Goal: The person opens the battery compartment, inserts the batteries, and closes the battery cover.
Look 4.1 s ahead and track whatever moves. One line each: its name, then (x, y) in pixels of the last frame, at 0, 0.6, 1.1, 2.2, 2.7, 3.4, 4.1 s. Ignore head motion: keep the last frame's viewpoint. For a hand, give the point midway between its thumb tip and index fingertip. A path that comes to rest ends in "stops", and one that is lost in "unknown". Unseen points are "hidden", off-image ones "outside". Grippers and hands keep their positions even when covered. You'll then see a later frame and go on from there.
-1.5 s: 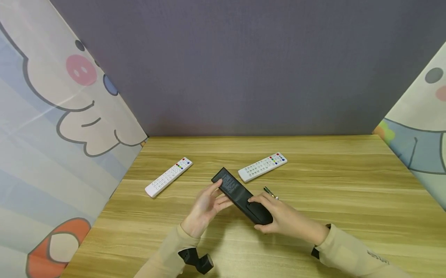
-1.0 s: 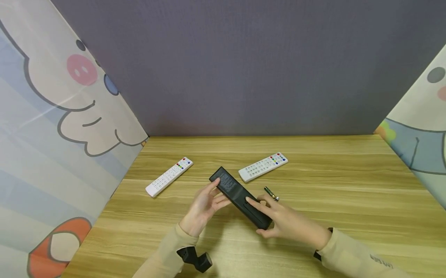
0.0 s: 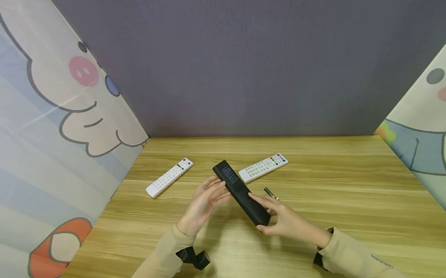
black remote control: (241, 193) (241, 197) (240, 198) (213, 192) (201, 191) (188, 190) (184, 189)
left hand: (221, 182) (224, 181) (225, 181) (213, 177) (207, 181) (198, 181) (192, 178)
right hand: (254, 215) (253, 214) (252, 215) (273, 215) (285, 212) (293, 207) (296, 205)

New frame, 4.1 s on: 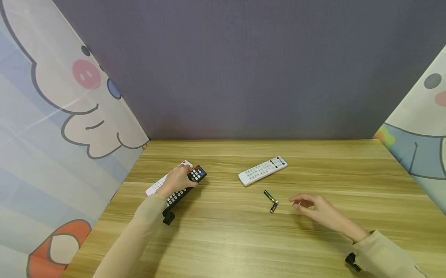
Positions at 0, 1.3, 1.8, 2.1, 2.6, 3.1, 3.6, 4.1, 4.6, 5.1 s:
left hand: (192, 180) (192, 184) (195, 172) (205, 167) (232, 165) (252, 168) (262, 170) (266, 172) stops
right hand: (295, 207) (295, 208) (295, 207) (296, 206) (296, 204) (293, 198) (291, 194) stops

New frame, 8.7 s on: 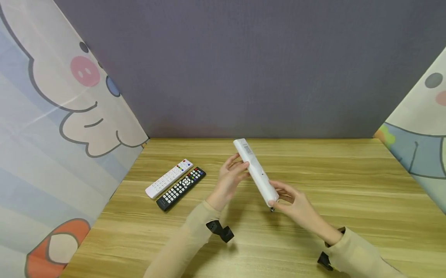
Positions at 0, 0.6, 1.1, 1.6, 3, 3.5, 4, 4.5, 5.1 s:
white remote control: (256, 172) (255, 178) (254, 183) (253, 185) (253, 187) (253, 187) (251, 188) stops
white battery cover: (268, 188) (269, 193) (268, 198) (267, 200) (265, 206) (267, 206) (269, 201) (270, 199) (270, 194)
left hand: (245, 160) (240, 166) (237, 169) (237, 172) (242, 176) (243, 176) (238, 174) stops
right hand: (272, 195) (272, 204) (271, 210) (269, 211) (262, 211) (262, 211) (266, 204) (268, 202) (271, 198)

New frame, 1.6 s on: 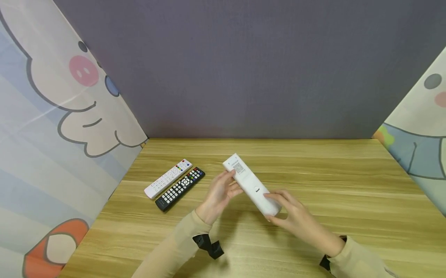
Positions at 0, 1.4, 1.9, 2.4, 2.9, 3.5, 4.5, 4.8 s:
white remote control: (252, 185) (252, 187) (252, 188) (250, 189) (249, 189) (249, 190) (235, 193) (232, 193)
white battery cover: (266, 201) (264, 205) (265, 205) (267, 200) (268, 199) (269, 193) (290, 186) (296, 188)
left hand: (236, 172) (241, 176) (242, 176) (237, 174) (235, 175) (234, 175) (220, 178) (217, 180)
right hand: (268, 211) (261, 211) (261, 211) (265, 204) (267, 203) (270, 199) (291, 189) (296, 190)

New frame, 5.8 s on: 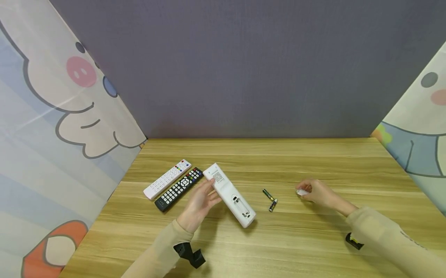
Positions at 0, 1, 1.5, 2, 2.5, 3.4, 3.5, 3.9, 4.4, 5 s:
right hand: (302, 197) (299, 194) (290, 191) (279, 193) (271, 196) (269, 197) (269, 197) (269, 195) (270, 193) (267, 196)

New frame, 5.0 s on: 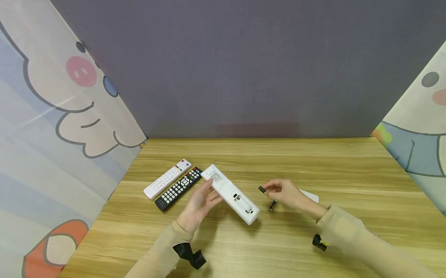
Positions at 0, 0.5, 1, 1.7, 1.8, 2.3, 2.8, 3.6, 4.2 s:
black and green battery: (264, 192) (259, 196) (254, 200) (249, 202) (249, 202) (249, 202) (249, 204) stops
right hand: (267, 195) (261, 201) (254, 204) (252, 210) (252, 210) (253, 208) (257, 210) (255, 214) (254, 213)

